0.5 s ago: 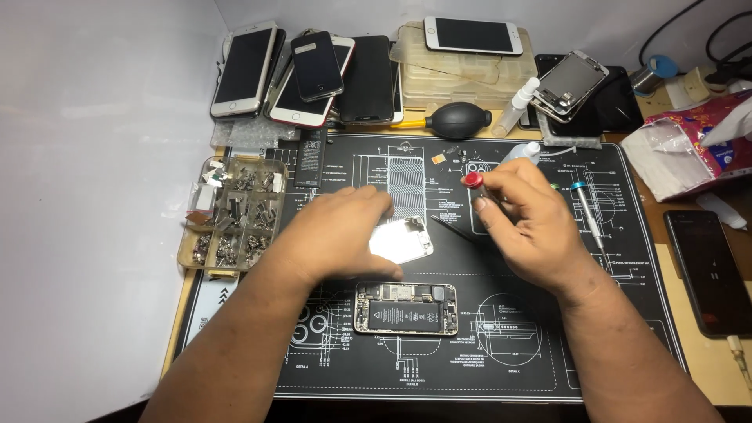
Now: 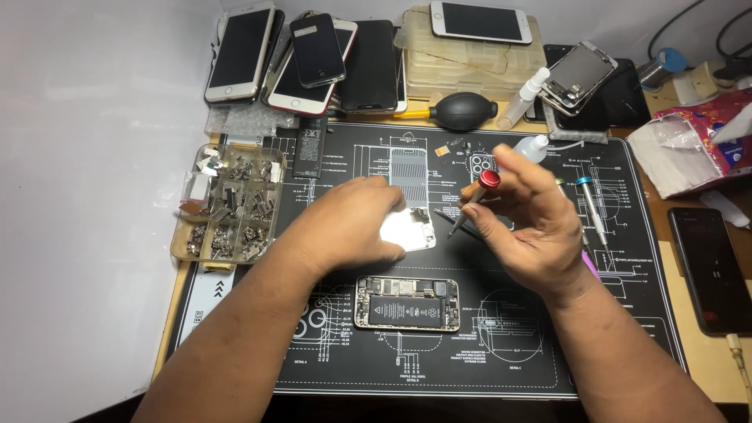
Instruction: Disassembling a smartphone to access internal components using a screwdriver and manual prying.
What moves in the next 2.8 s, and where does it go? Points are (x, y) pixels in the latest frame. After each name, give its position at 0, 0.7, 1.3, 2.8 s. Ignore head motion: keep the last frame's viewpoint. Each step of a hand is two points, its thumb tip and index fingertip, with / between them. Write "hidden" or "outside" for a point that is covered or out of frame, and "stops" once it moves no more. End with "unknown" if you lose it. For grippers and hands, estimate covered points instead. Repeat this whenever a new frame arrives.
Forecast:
red-capped precision screwdriver: (472, 200) (447, 210) (433, 217) (439, 218)
right hand: (470, 212)/(498, 151) (449, 216)/(455, 178) (442, 223)/(431, 192) (444, 226)/(440, 183)

